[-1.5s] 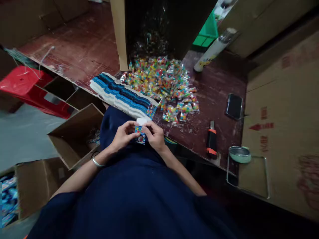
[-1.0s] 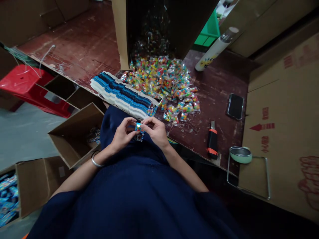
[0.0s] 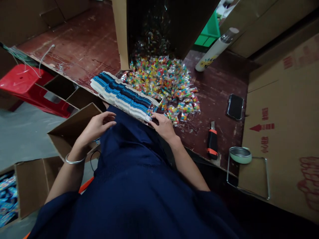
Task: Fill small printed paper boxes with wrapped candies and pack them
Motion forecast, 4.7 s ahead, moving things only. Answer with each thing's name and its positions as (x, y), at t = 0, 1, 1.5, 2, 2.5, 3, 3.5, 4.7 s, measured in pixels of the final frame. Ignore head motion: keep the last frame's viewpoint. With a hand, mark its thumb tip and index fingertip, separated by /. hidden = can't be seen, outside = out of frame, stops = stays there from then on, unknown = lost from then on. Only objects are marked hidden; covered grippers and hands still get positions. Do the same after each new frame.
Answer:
small blue printed paper box: (152, 112) (139, 129) (141, 128) (141, 133) (140, 132) (142, 138) (135, 147) (143, 135)
left hand: (117, 122)/(116, 117) (142, 134)/(144, 129) (141, 131)/(134, 116) (142, 133)/(139, 125) (141, 133)/(137, 121) (143, 136)/(143, 125) (132, 146)/(139, 134) (145, 135)/(142, 127)
right hand: (150, 121)/(149, 119) (142, 130)/(149, 124) (144, 125)/(146, 117) (144, 125)/(144, 127) (141, 123)/(144, 123) (143, 129)/(144, 130) (164, 116)/(165, 115) (145, 127)/(145, 129)

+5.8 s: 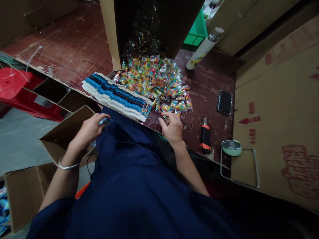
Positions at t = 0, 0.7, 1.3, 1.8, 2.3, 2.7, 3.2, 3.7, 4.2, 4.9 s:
small blue printed paper box: (146, 110) (145, 110) (130, 130) (134, 137) (137, 141) (132, 131) (136, 130) (135, 133) (136, 135) (138, 138)
left hand: (107, 125)/(111, 119) (130, 130)/(128, 129) (130, 134)/(137, 126) (137, 146)/(143, 136) (135, 151)/(141, 140) (137, 135)/(138, 133) (137, 132)/(129, 118) (137, 132)/(130, 124) (138, 136)/(135, 120) (140, 139)/(139, 126)
right hand: (159, 118)/(160, 116) (149, 116)/(146, 117) (133, 137)/(134, 120) (135, 136)/(141, 134) (139, 146)/(139, 141) (138, 132)/(141, 125) (138, 126)/(139, 118) (140, 123)/(142, 121) (138, 122)/(141, 124) (141, 127)/(143, 130)

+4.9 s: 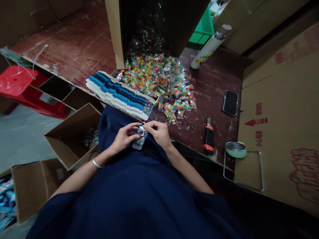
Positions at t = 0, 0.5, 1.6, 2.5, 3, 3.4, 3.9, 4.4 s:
small blue printed paper box: hidden hidden hidden (148, 109) (148, 109) (148, 109) (146, 114) (135, 125)
left hand: (142, 137)/(142, 125) (141, 137)/(137, 130) (145, 138)/(145, 132) (144, 136)/(138, 124) (137, 134)/(138, 128) (107, 124)/(108, 117) (130, 134)/(131, 130) (134, 118)/(140, 121)
right hand: (144, 125)/(145, 129) (147, 131)/(146, 129) (146, 124)/(147, 127) (142, 127)/(145, 127) (143, 126)/(141, 128) (146, 119)/(147, 114) (142, 124)/(145, 118) (141, 140)/(135, 140)

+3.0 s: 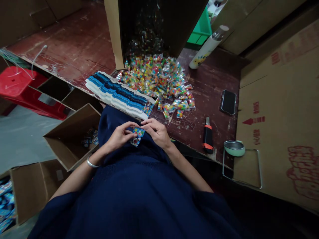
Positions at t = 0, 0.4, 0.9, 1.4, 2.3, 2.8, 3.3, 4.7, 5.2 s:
small blue printed paper box: (148, 108) (148, 108) (146, 113) (135, 124) (139, 127) (140, 133) (138, 132) (142, 132) (140, 130)
colorful candy in clear wrapper: hidden hidden hidden (166, 114) (166, 114) (166, 114) (166, 114) (146, 127) hidden
left hand: (137, 134)/(138, 127) (107, 123)/(107, 116) (130, 133)/(131, 129) (134, 118)/(139, 121) (139, 127)/(135, 122) (141, 132)/(138, 125) (139, 132)/(134, 122) (141, 137)/(141, 132) (141, 131)/(135, 116)
right hand: (143, 125)/(141, 127) (145, 119)/(146, 114) (142, 124)/(145, 118) (141, 139)/(136, 139) (141, 125)/(143, 126) (144, 124)/(143, 126) (139, 121)/(142, 123) (148, 122)/(147, 124) (145, 126)/(144, 120)

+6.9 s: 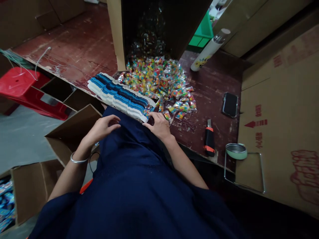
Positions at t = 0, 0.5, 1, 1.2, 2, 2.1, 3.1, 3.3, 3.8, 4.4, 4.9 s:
small blue printed paper box: (149, 112) (138, 123) (140, 135) (139, 131) (141, 135) (141, 135) (141, 140) (134, 143) (142, 138) stops
colorful candy in clear wrapper: (167, 116) (167, 116) (167, 116) (167, 116) (167, 116) (167, 116) (167, 116) (168, 116) (160, 120) hidden hidden
left hand: (121, 126)/(121, 122) (134, 119)/(139, 124) (140, 143)/(145, 134) (142, 135)/(142, 133) (143, 136)/(138, 128) (142, 134)/(136, 126) (141, 137)/(138, 131) (131, 141)/(136, 128) (144, 139)/(141, 133) (144, 135)/(140, 122) (145, 135)/(139, 129)
right hand: (144, 122)/(147, 116) (145, 133)/(142, 133) (139, 138)/(143, 133) (142, 131)/(147, 126) (143, 126)/(143, 128) (144, 125)/(145, 125) (149, 126)/(148, 125) (166, 117)/(170, 113) (160, 117)/(164, 119) (145, 126)/(144, 129) (143, 129)/(142, 130)

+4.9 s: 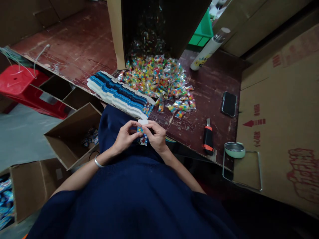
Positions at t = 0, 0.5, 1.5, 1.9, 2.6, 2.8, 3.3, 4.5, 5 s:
small blue printed paper box: (148, 109) (148, 109) (148, 110) (131, 121) (135, 127) (139, 127) (141, 133) (137, 134) (126, 139)
left hand: (145, 133)/(139, 127) (142, 134)/(136, 124) (127, 122)/(125, 122) (130, 119)/(136, 119) (138, 128)/(139, 126) (140, 126)/(137, 127) (143, 134)/(140, 122) (138, 133)/(130, 125) (121, 139)/(125, 138)
right hand: (143, 127)/(142, 128) (140, 125)/(143, 125) (150, 117)/(148, 118) (136, 138)/(133, 135) (139, 129)/(146, 116) (139, 126)/(141, 126) (143, 124)/(144, 123) (143, 124)/(143, 119) (158, 110)/(160, 109)

